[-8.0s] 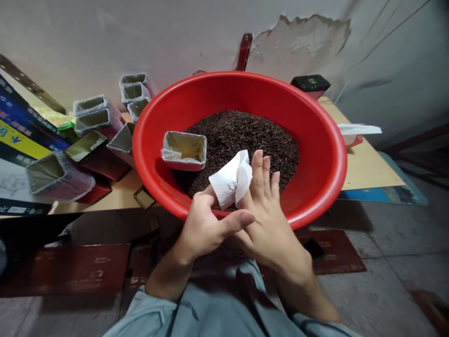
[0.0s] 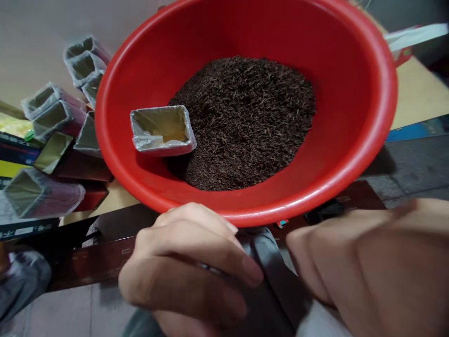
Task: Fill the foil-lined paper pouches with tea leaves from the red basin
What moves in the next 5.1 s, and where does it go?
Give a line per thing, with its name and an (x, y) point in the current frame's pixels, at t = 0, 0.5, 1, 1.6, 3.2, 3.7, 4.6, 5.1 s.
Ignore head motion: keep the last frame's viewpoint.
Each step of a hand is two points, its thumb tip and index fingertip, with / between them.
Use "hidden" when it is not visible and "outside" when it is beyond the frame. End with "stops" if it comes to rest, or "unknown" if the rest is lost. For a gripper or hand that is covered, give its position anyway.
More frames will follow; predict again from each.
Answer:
white paper tissue: hidden hidden (447, 257) (398, 236) hidden hidden hidden hidden
red tea tin with plastic liner: (163, 131) (163, 131) (163, 131) (163, 131) (166, 125) (168, 137) (185, 139) (188, 140)

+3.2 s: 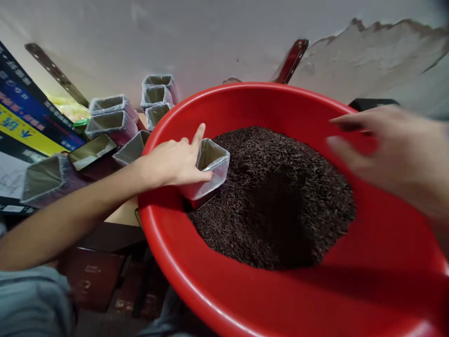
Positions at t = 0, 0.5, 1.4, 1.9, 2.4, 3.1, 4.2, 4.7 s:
red tea tin with plastic liner: (207, 171) (202, 179) (216, 186) stops
left hand: (209, 179)/(205, 130) (216, 157)/(208, 155) (241, 132)/(228, 147) (242, 153)/(236, 156) (237, 154)/(232, 159) (237, 152)/(228, 159) stops
right hand: (301, 152)/(296, 129) (267, 157)/(270, 145) (264, 144)/(241, 159) (256, 166)/(269, 154) (258, 171)/(261, 164) unknown

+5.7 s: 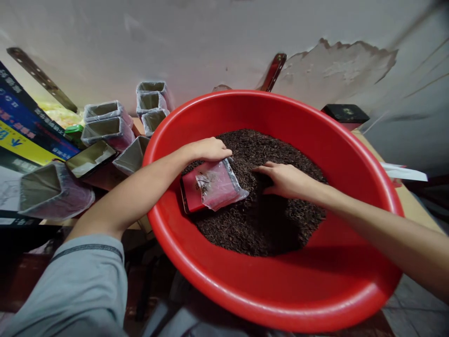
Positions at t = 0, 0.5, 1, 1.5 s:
right hand: (263, 189)/(251, 170) (249, 155)/(242, 163) unknown

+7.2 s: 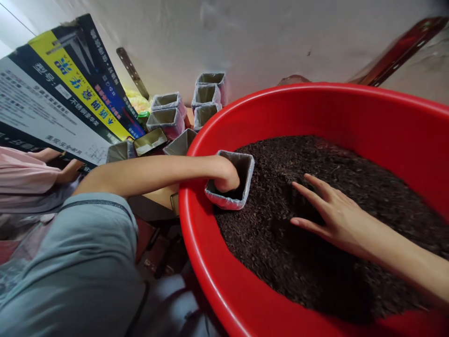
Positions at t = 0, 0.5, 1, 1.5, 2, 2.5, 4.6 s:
handful of dark tea leaves: hidden hidden hidden (296, 177) (241, 146) (230, 154) hidden
right hand: (292, 217)/(291, 182) (296, 213)/(295, 178) (260, 184)/(270, 171) (274, 170)/(275, 171) (233, 126)/(233, 130) (223, 126)/(224, 148) (302, 194)/(300, 182)

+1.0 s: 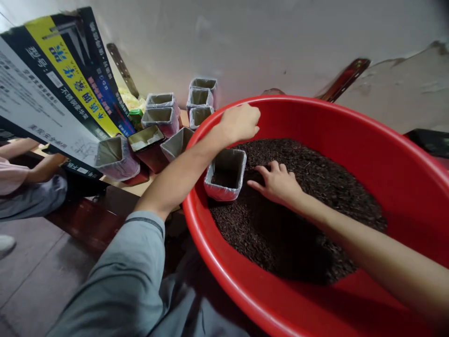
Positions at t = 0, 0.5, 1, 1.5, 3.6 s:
handful of dark tea leaves: hidden (280, 169) (239, 139) (231, 145) hidden
left hand: (251, 128)/(251, 127) (241, 127)/(246, 130) (235, 128)/(238, 132) unknown
right hand: (251, 178)/(258, 167) (263, 164)/(263, 165) (234, 122)/(232, 126) (228, 120)/(224, 142) (284, 185)/(282, 176)

